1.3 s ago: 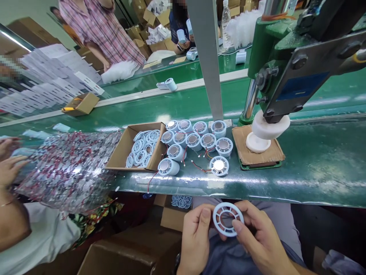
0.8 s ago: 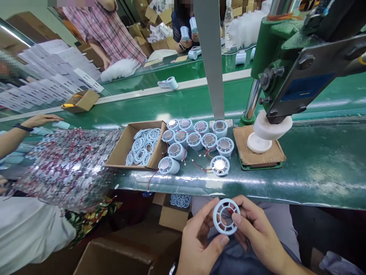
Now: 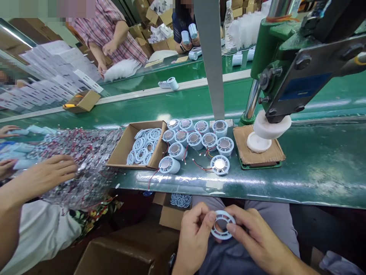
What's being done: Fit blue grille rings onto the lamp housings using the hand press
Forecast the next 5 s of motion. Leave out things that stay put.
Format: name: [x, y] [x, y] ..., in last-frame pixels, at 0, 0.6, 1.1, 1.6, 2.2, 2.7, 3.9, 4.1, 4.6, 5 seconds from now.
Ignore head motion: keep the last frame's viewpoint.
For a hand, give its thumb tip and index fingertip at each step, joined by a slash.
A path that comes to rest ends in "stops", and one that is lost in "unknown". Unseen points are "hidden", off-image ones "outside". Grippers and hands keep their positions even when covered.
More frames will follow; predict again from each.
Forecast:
blue grille ring: [222, 225] [226, 216] [226, 217] [222, 213] [220, 209] [221, 214] [215, 220] [196, 219] [192, 251] [200, 270]
left hand: [216, 209]/[215, 229] [211, 211]/[202, 202] [227, 237]/[214, 199] [227, 224]/[215, 196] [205, 209]/[210, 193] [229, 228]/[214, 195] [224, 236]/[215, 205] [200, 226]/[196, 209] outside/[189, 227] outside/[192, 242]
right hand: [224, 225]/[219, 235] [231, 210]/[224, 217] [232, 212]/[219, 210] [228, 211]/[227, 226] [227, 209]/[225, 225] [229, 213]/[224, 229] [214, 225]/[218, 237] [218, 216]/[219, 220] [198, 262]/[194, 225] [207, 268]/[203, 229]

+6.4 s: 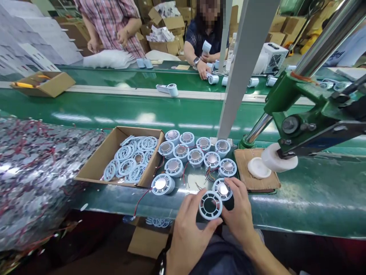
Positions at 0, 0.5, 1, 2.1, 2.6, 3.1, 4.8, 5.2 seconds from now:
blue grille ring: [210, 205] [226, 213] [231, 204] [262, 163] [264, 165] [267, 162] [276, 218] [350, 179]
blue lamp housing with wires: [222, 190] [230, 204] [230, 207] [264, 168] [263, 169] [264, 168] [274, 219] [342, 181]
left hand: [216, 212]/[206, 190] [229, 221]/[221, 197] [230, 215]/[228, 192] [274, 175]/[268, 155] [272, 177]/[261, 148] [240, 177]/[247, 161] [136, 156]/[133, 165] [134, 148]/[129, 149]
right hand: [221, 195]/[223, 179] [233, 215]/[230, 189] [233, 211]/[237, 187] unknown

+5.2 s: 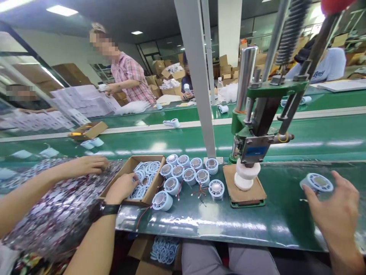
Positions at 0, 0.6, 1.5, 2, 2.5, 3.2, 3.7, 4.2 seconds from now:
blue grille ring: hidden [147, 190] [208, 242] [200, 241] [202, 238] [216, 215] stops
blue lamp housing with wires: [216, 189] [215, 200] [215, 203] [217, 199] [219, 215] stops
left hand: [141, 172]/[137, 174] [143, 186]/[141, 187] [215, 267]/[203, 219] [216, 264]/[196, 224] [216, 261]/[198, 225] [221, 222]/[212, 204] stops
right hand: [299, 181]/[325, 169] [221, 207]/[210, 201] [212, 230]/[216, 199] [219, 205]/[221, 184] [219, 221]/[214, 199] [222, 225]/[219, 201] [223, 223]/[222, 195] [228, 226]/[214, 200]

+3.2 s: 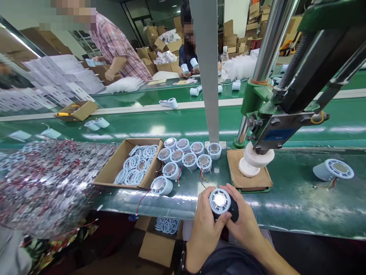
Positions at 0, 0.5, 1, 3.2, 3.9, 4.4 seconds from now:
blue grille ring: [220, 201] [220, 201] [221, 200] [257, 163] [272, 159] hidden
blue lamp housing with wires: [221, 205] [221, 204] [221, 203] [250, 166] [269, 159] hidden
press lever with red knob: [345, 76] [345, 76] [345, 76] hidden outside outside
left hand: [225, 208]/[215, 190] [223, 208]/[216, 190] [223, 208]/[215, 188] [263, 174]/[247, 158] [141, 161]/[138, 156] [138, 181]/[146, 183]

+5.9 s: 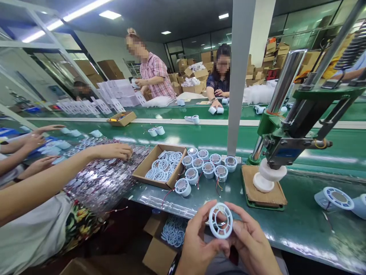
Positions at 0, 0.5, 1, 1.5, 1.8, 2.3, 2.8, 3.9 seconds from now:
blue grille ring: [221, 221] [219, 221] [194, 210] [218, 207] [227, 209] [227, 208] [227, 209] [233, 232]
blue lamp housing with wires: [221, 173] [221, 173] [221, 174] [227, 203] [228, 212] [228, 211] [228, 211] [234, 233]
press lever with red knob: [344, 103] [344, 103] [344, 103] [344, 103] [344, 103] [344, 103] [344, 103] [362, 76]
left hand: [222, 244]/[215, 203] [221, 242]/[212, 203] [193, 220]/[189, 199] [217, 218]/[216, 196] [226, 219]/[226, 199] [226, 217]/[223, 198] [228, 217]/[222, 198] [238, 244]/[230, 209]
right hand: [232, 223]/[222, 206] [230, 227]/[220, 206] [221, 187]/[219, 173] [229, 211]/[226, 191] [233, 221]/[231, 193] [231, 219]/[234, 191] [229, 218]/[233, 192] outside/[354, 57]

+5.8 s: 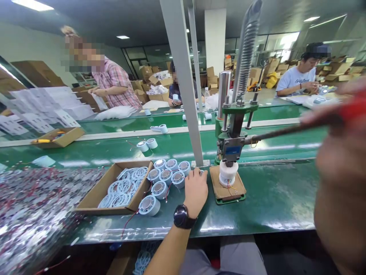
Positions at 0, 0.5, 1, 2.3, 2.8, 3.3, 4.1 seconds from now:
blue grille ring: [228, 167] [227, 170] [265, 168] stops
blue lamp housing with wires: [228, 175] [226, 176] [263, 171] [265, 169] stops
blue grille ring: hidden hidden [124, 184] [186, 246] [194, 229] [193, 234] [187, 249]
blue lamp housing with wires: [198, 173] [200, 183] stops
left hand: [202, 180]/[208, 172] [139, 178]/[137, 172] [132, 184]/[127, 174] [176, 264]/[195, 226] [194, 253]/[183, 220] [196, 255]/[183, 220] [182, 226]/[182, 244]

